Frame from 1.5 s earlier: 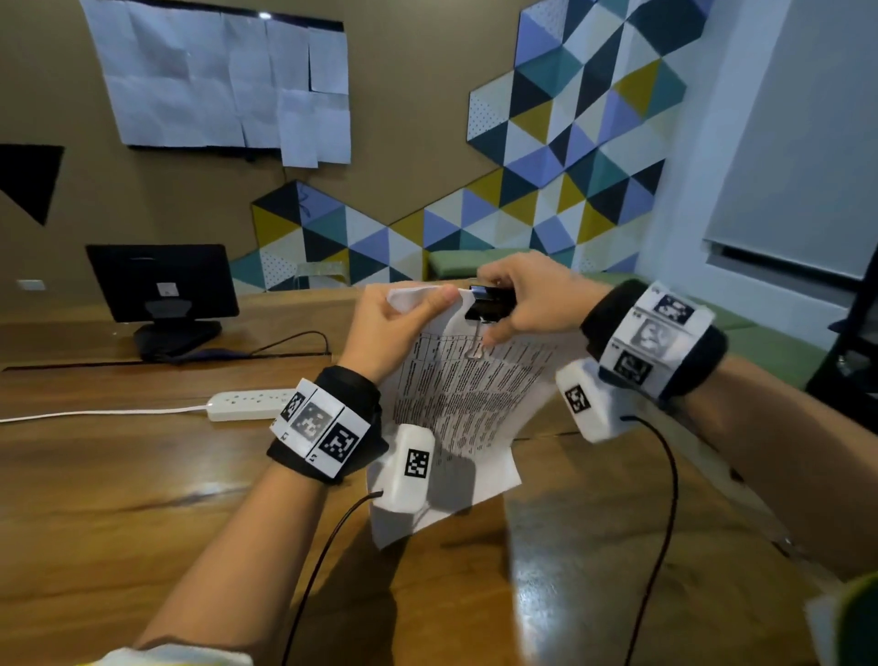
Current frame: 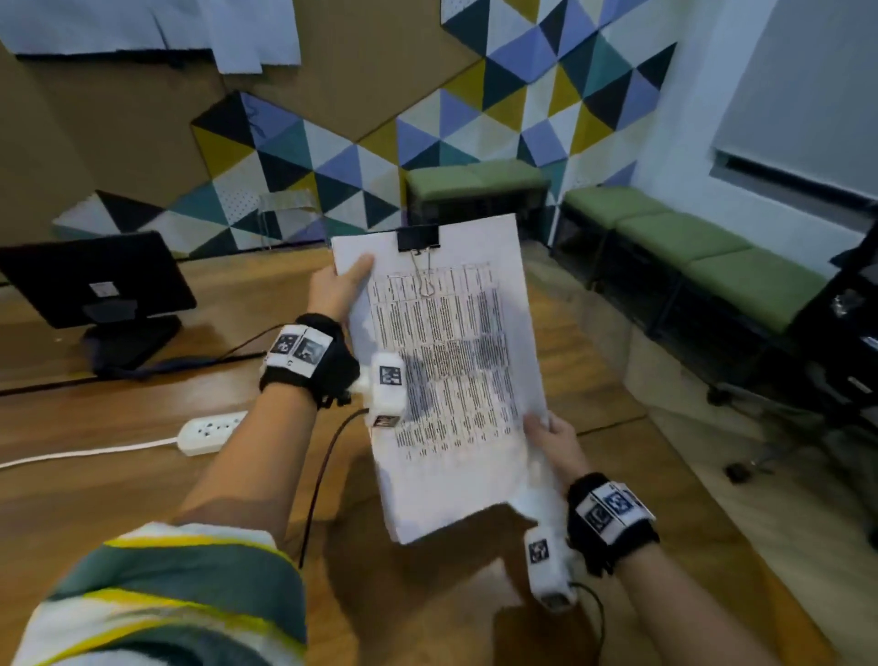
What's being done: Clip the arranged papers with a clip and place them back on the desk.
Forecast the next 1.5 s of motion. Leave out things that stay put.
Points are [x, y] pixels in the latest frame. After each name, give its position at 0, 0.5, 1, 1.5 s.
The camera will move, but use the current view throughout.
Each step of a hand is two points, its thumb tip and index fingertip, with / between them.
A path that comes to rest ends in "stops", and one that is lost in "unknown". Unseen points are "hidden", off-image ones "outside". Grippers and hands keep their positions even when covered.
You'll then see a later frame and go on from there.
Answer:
stack of printed papers: [439, 368] [419, 443] [373, 436] [342, 431]
black binder clip: [418, 239] [394, 365] [353, 362] [321, 359]
left hand: [374, 263]/[376, 272] [363, 525]/[352, 506] [313, 551]/[319, 535] [281, 529]/[272, 523]
right hand: [523, 415]/[511, 424] [504, 485]/[503, 475] [470, 506]/[451, 495] [439, 489]/[442, 478]

